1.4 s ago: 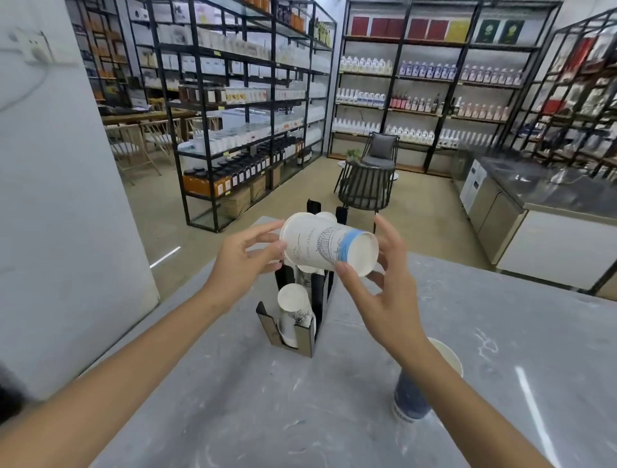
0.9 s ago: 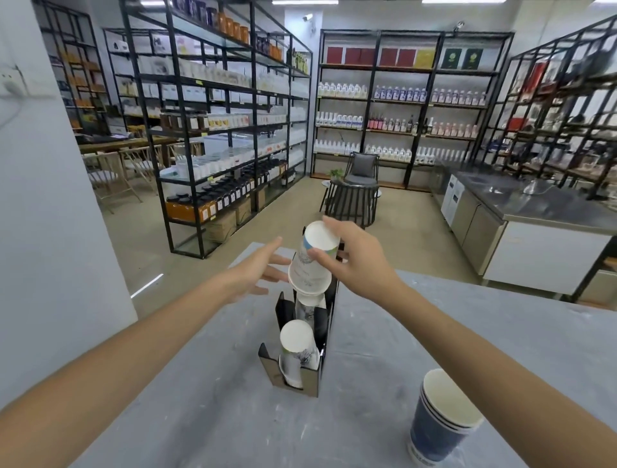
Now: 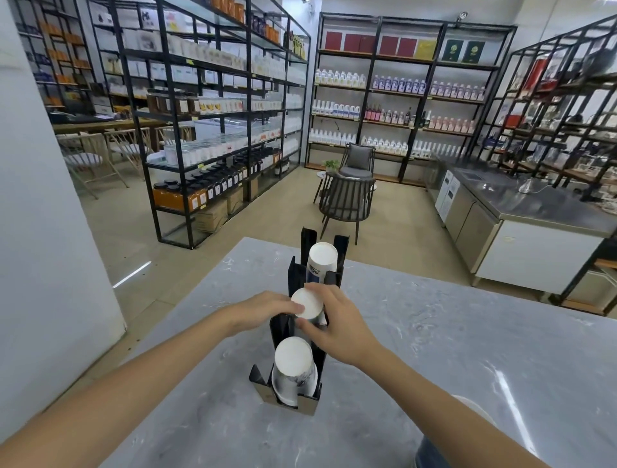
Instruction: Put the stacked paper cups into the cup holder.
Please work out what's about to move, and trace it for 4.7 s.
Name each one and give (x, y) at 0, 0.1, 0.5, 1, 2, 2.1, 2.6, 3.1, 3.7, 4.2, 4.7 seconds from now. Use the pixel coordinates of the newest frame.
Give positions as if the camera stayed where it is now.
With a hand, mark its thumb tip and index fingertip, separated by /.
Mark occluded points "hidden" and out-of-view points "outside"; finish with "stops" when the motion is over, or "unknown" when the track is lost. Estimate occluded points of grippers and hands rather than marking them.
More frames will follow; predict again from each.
dark blue paper cup stack: (436, 450) (436, 450) (436, 450) (436, 450) (442, 441) (441, 442) (437, 376) (419, 286) (381, 233) (341, 215) (326, 239)
left hand: (304, 305)/(302, 310) (305, 309)/(302, 309) (305, 301)/(302, 303) (329, 314)/(339, 290) (446, 453)/(459, 444) (447, 451)/(458, 443) (429, 355)/(438, 329) (368, 279)/(373, 253) (366, 266)/(353, 217) (342, 242)/(328, 201) (326, 257)/(315, 229)
right hand: (299, 319)/(306, 286) (300, 320)/(306, 288) (301, 316)/(309, 284) (395, 355)/(390, 312) outside/(445, 457) outside/(444, 455) (448, 450)/(464, 406) (474, 324)/(513, 299) (411, 230)/(444, 190) (344, 196)/(365, 160) (330, 218)/(345, 191)

